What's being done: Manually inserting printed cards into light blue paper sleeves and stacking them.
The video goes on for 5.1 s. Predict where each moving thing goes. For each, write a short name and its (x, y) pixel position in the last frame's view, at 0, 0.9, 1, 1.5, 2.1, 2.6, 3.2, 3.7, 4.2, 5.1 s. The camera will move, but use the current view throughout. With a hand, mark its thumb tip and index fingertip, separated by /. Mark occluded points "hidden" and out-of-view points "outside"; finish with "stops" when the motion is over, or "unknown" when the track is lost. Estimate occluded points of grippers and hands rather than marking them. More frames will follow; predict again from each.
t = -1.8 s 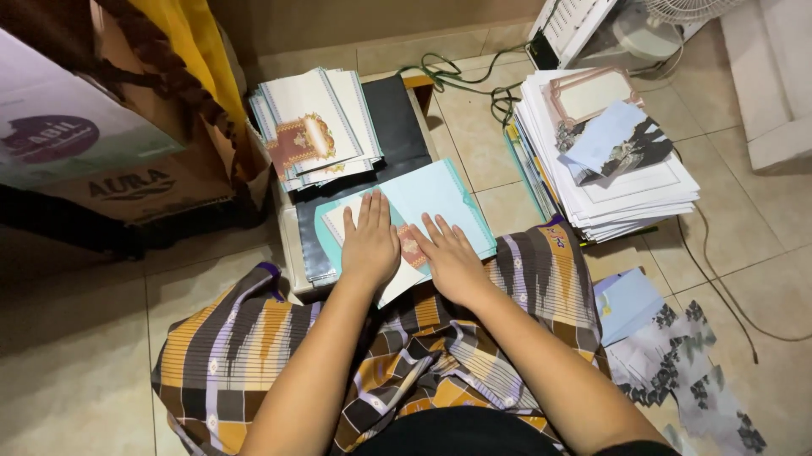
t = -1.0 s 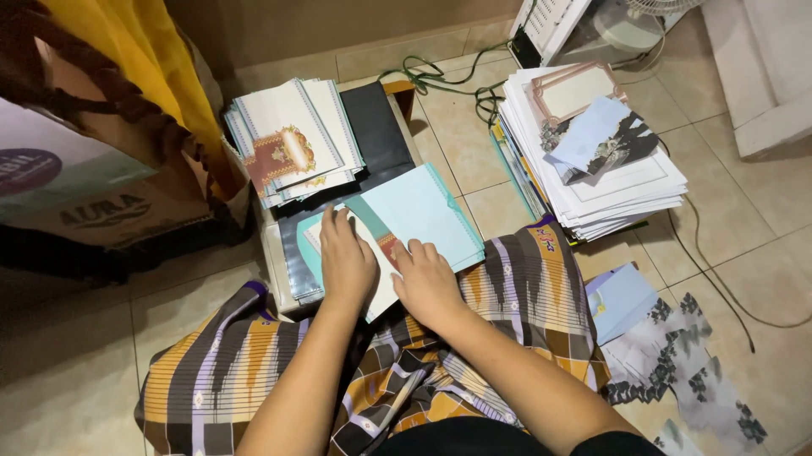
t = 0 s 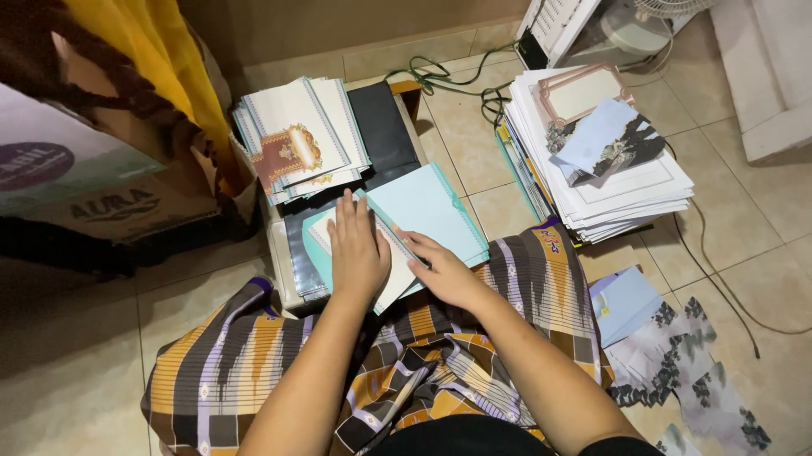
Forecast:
folded cream and teal invitation card: (378, 256) (374, 257) (373, 258) (378, 257) (376, 252) (367, 254) (379, 256) (313, 97) (301, 143) (301, 143)
stack of light blue paper sleeves: (409, 223) (409, 223) (409, 223) (409, 223) (409, 223) (409, 223) (409, 223) (409, 223) (409, 223) (367, 264)
left hand: (377, 234)/(364, 199) (373, 235)/(356, 209) (375, 236)/(359, 210) (374, 225)/(366, 200) (379, 219)/(368, 194) (382, 257)/(371, 226) (376, 252)/(368, 219) (387, 269)/(381, 240) (408, 311)/(418, 248) (391, 245)/(393, 226)
right hand: (409, 263)/(401, 241) (423, 254)/(392, 235) (407, 244)/(377, 223) (424, 259)/(394, 238) (421, 258)/(391, 236) (408, 250)/(376, 227) (415, 275)/(425, 243) (328, 170)/(304, 140) (455, 231)/(475, 204) (416, 281)/(396, 260)

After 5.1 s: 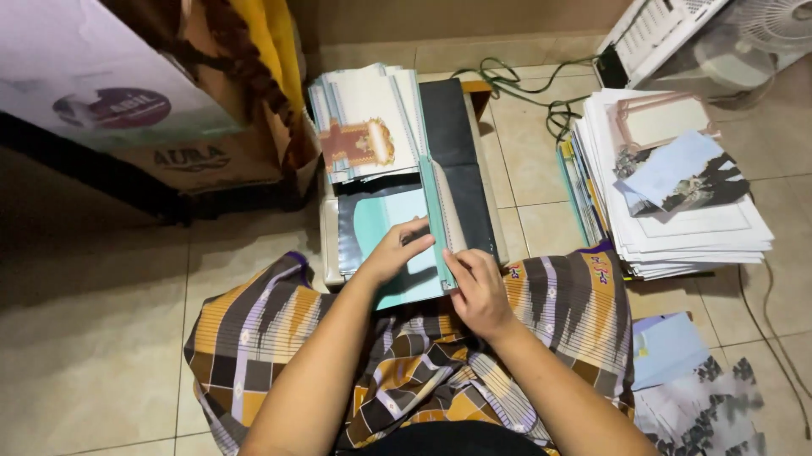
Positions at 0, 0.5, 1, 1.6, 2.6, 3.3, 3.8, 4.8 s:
folded cream and teal invitation card: (431, 232) (437, 233) (413, 243) (425, 241) (424, 247) (435, 236) (432, 237) (430, 230)
stack of light blue paper sleeves: (409, 250) (457, 236) (468, 232) stops
left hand: (436, 236)/(439, 217) (435, 237)/(437, 215) (396, 222)/(367, 184) (438, 218)/(445, 189) (438, 238)/(437, 208) (442, 255)/(448, 222) (436, 239)/(433, 210) (419, 223)/(403, 185)
right hand: (455, 275)/(440, 250) (486, 289)/(523, 230) (447, 271)/(440, 246) (475, 273)/(454, 242) (454, 225)/(443, 198) (461, 215)/(453, 189) (461, 261)/(470, 256) (474, 250)/(472, 226)

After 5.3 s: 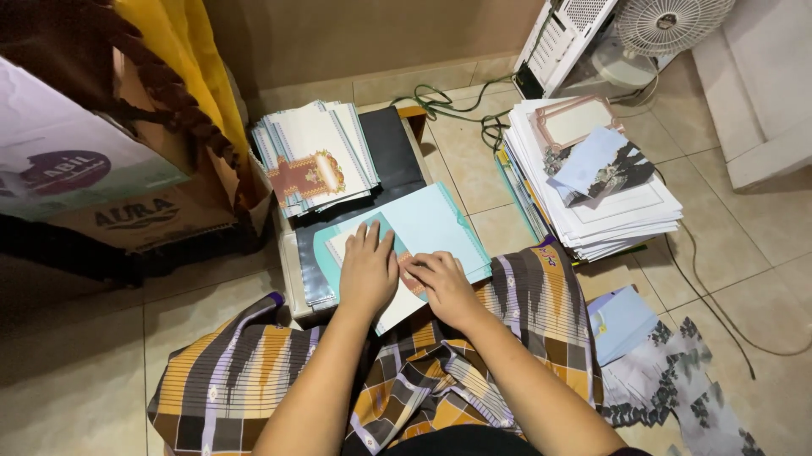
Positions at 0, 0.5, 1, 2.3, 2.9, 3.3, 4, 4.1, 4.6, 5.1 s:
left hand: (393, 252)/(392, 231) (391, 256)/(382, 227) (389, 259)/(381, 226) (389, 257)/(376, 230) (387, 253)/(368, 226) (390, 256)/(376, 229) (392, 256)/(381, 229) (390, 256)/(376, 230) (388, 250)/(376, 223) (398, 262)/(387, 235)
right hand: (429, 278)/(402, 267) (424, 273)/(400, 251) (418, 259)/(395, 233) (430, 273)/(396, 256) (428, 268)/(398, 246) (404, 240)/(377, 219) (404, 241)/(380, 220) (417, 258)/(385, 241) (406, 246)/(379, 221) (411, 248)/(388, 225)

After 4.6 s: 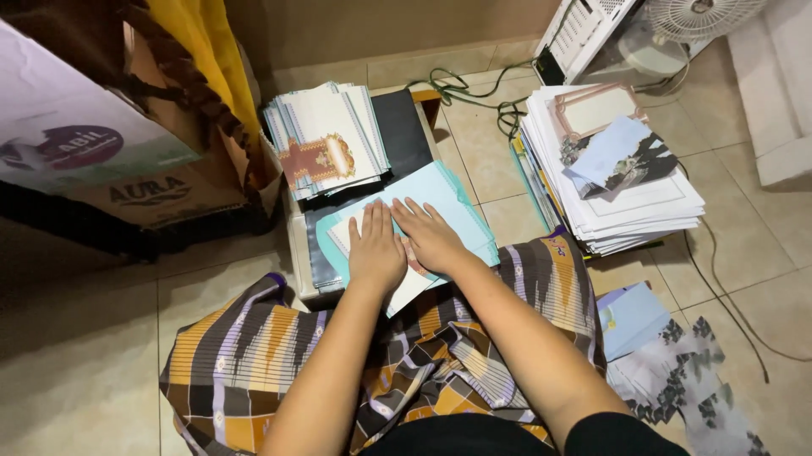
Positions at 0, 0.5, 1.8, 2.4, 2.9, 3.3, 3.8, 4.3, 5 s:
left hand: (396, 236)/(385, 209) (405, 249)/(395, 221) (406, 234)/(413, 228) (393, 235)/(386, 208) (395, 235)/(389, 211) (393, 236)/(384, 210) (396, 229)/(390, 203) (396, 243)/(391, 216) (398, 247)/(387, 222)
right hand: (414, 232)/(388, 207) (419, 235)/(397, 211) (441, 263)/(427, 214) (427, 268)/(417, 224) (420, 247)/(396, 223) (428, 263)/(401, 236) (426, 254)/(401, 230) (418, 237)/(397, 215) (419, 248)/(396, 222)

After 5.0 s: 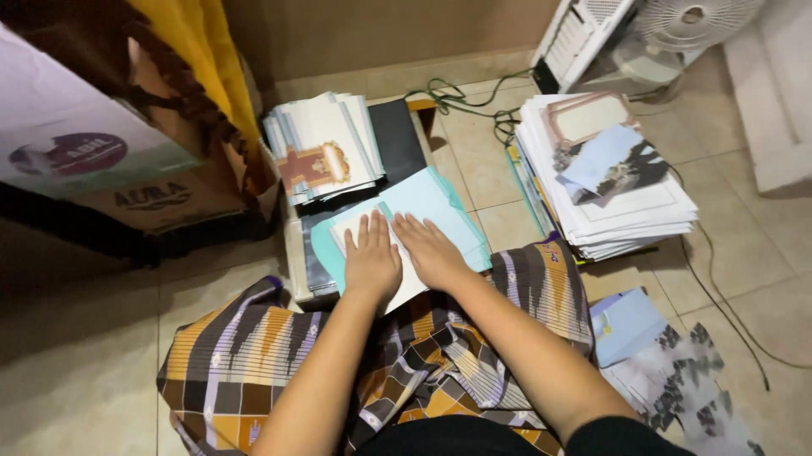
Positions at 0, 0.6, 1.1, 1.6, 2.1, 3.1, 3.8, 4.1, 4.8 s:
folded cream and teal invitation card: (383, 255) (388, 242) (382, 238) (435, 89) (320, 143) stops
folded cream and teal invitation card: hidden hidden hidden (394, 236) (404, 240) (409, 221) (404, 233) (400, 235) (394, 226)
left hand: (393, 246)/(382, 220) (427, 292)/(393, 230) (433, 269)/(411, 232) (384, 237)/(352, 212) (391, 259)/(373, 228) (328, 239)/(302, 222) (336, 237)/(314, 218) (409, 244)/(415, 236) (383, 221)/(381, 204)
right hand: (413, 246)/(390, 221) (406, 219)/(382, 198) (411, 240)/(416, 222) (456, 137)/(456, 125) (353, 206)/(351, 185) (489, 222)/(491, 206) (471, 222)/(466, 213) (471, 223)/(471, 214) (473, 237)/(449, 209)

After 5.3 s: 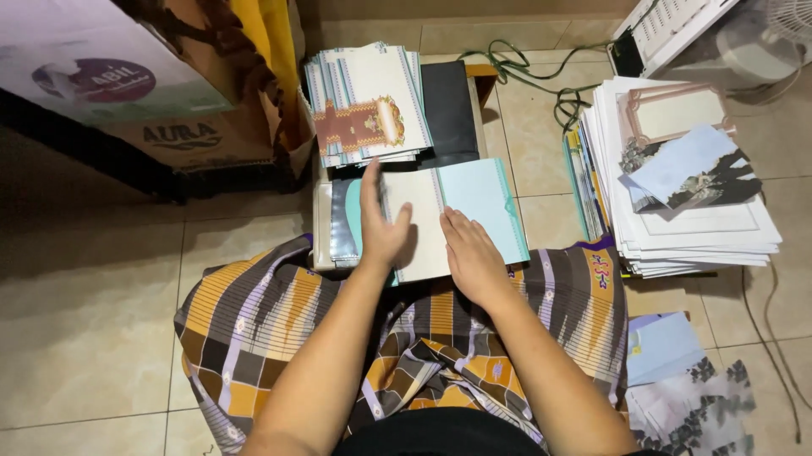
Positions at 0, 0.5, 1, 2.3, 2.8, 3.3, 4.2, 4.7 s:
folded cream and teal invitation card: (414, 225) (416, 223) (416, 229) (419, 234) (422, 234) (424, 242) (424, 228) (445, 250)
left hand: (408, 206)/(377, 159) (428, 203)/(433, 176) (433, 203)/(436, 174) (438, 219)/(435, 189) (437, 216)/(436, 189) (444, 216)/(443, 187) (429, 241)/(440, 204) (424, 248)/(423, 241)
right hand: (449, 245)/(441, 216) (462, 252)/(443, 221) (463, 246)/(453, 216) (459, 249)/(449, 222) (463, 250)/(454, 224) (465, 245)/(456, 218) (458, 257)/(466, 242) (473, 243)/(468, 226)

